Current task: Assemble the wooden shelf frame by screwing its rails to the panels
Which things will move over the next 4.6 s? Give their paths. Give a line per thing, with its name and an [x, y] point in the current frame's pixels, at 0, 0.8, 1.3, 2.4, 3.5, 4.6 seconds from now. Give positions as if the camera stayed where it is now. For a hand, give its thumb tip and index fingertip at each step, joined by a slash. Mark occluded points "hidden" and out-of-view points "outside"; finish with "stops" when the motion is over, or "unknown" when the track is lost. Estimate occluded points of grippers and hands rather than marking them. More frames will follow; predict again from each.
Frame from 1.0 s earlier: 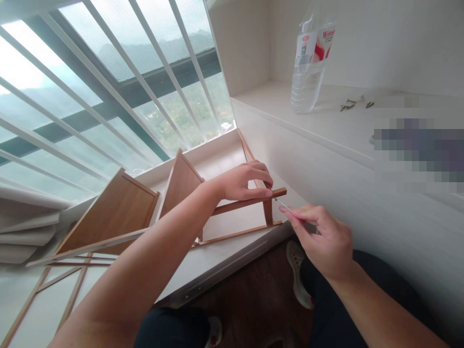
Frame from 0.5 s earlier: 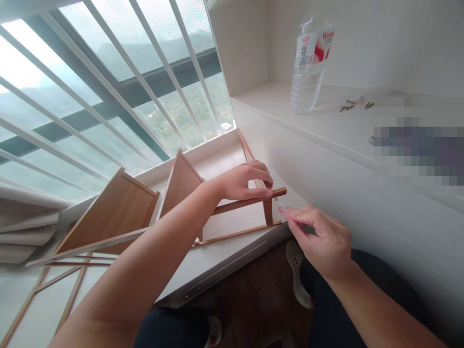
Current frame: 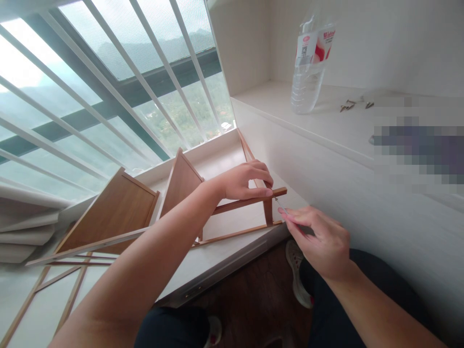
silver hex key: [283, 208] [280, 207] [282, 207] [295, 208] [278, 221] [280, 218]
right hand: [287, 220]/[286, 223] [285, 206]/[285, 211] [287, 210]/[284, 204] [286, 220]/[283, 223] [284, 222]/[285, 230] [284, 216]/[303, 235]

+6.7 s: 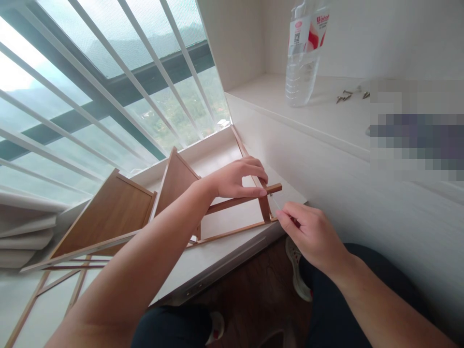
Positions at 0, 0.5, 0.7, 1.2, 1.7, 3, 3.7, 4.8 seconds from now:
right hand: [279, 213]/[299, 230] [278, 211]/[296, 228] [279, 208]/[281, 228] [279, 206]/[261, 222] [279, 212]/[290, 233] [276, 214]/[296, 232] [271, 215]/[288, 232] [273, 217]/[291, 237]

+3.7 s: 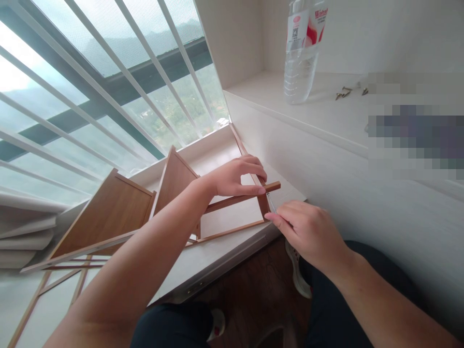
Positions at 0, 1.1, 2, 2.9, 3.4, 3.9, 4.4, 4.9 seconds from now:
silver hex key: [271, 204] [272, 206] [274, 201] [271, 203] [271, 207] [270, 208] [270, 233] [282, 217]
left hand: [266, 195]/[268, 187] [266, 195]/[268, 187] [266, 195]/[268, 187] [266, 195]/[269, 188] [265, 195]/[270, 185] [265, 176]/[272, 162] [269, 231]/[265, 247] [283, 217]/[281, 228]
right hand: [270, 214]/[287, 231] [272, 216]/[290, 236] [275, 209]/[292, 225] [277, 202]/[250, 222] [266, 218]/[265, 248] [265, 218]/[275, 243] [272, 238]/[292, 254] [282, 235]/[284, 250]

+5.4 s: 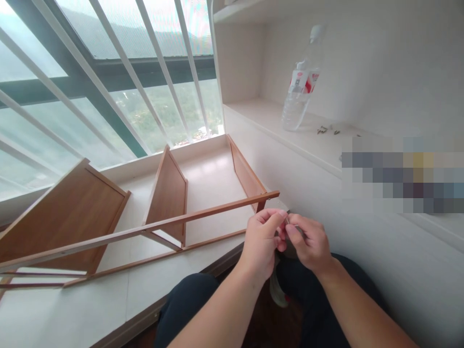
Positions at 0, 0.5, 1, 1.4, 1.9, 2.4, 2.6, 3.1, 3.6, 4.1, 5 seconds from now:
silver hex key: [287, 217] [284, 219] [286, 217] [281, 215] [280, 213] [280, 213] [280, 213] [283, 211] [285, 214] [280, 211] [281, 208]
left hand: [289, 211]/[285, 220] [283, 208]/[283, 220] [285, 206]/[284, 217] [280, 202]/[280, 216] stops
right hand: [287, 226]/[287, 240] [281, 226]/[290, 231] [288, 221]/[289, 229] [282, 219]/[284, 226] [281, 218]/[283, 226] [281, 217]/[283, 225] [280, 217]/[283, 225] [288, 209]/[285, 226] [288, 219]/[287, 227] [283, 215]/[283, 222] [287, 208]/[286, 224]

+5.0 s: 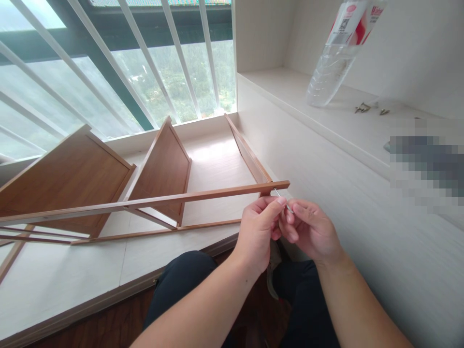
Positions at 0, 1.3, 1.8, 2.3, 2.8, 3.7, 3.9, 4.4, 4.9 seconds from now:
left hand: [287, 197]/[283, 216] [287, 198]/[289, 205] [284, 197]/[283, 213] [288, 199]/[286, 211] [286, 197]/[286, 206] [286, 198]/[282, 214] [286, 196]/[284, 210] stops
right hand: [295, 205]/[290, 224] [289, 213]/[287, 224] [293, 205]/[287, 225] [300, 202]/[286, 220] [287, 215]/[282, 225] [296, 204]/[285, 227] [295, 211]/[286, 228] [288, 215]/[282, 225] [294, 209]/[285, 225]

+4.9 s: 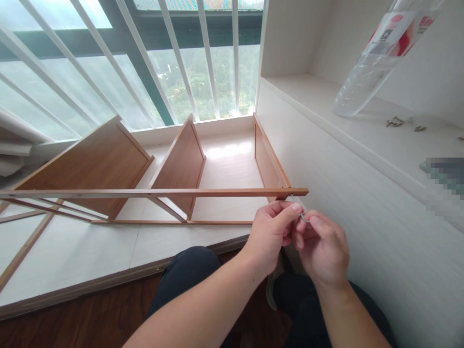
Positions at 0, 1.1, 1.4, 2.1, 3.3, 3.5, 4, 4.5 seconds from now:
right hand: [312, 218]/[300, 233] [311, 224]/[299, 235] [304, 226]/[299, 233] [310, 219]/[298, 228] [302, 225]/[297, 234] [298, 223]/[299, 229] [311, 219]/[301, 229] [311, 219]/[300, 229]

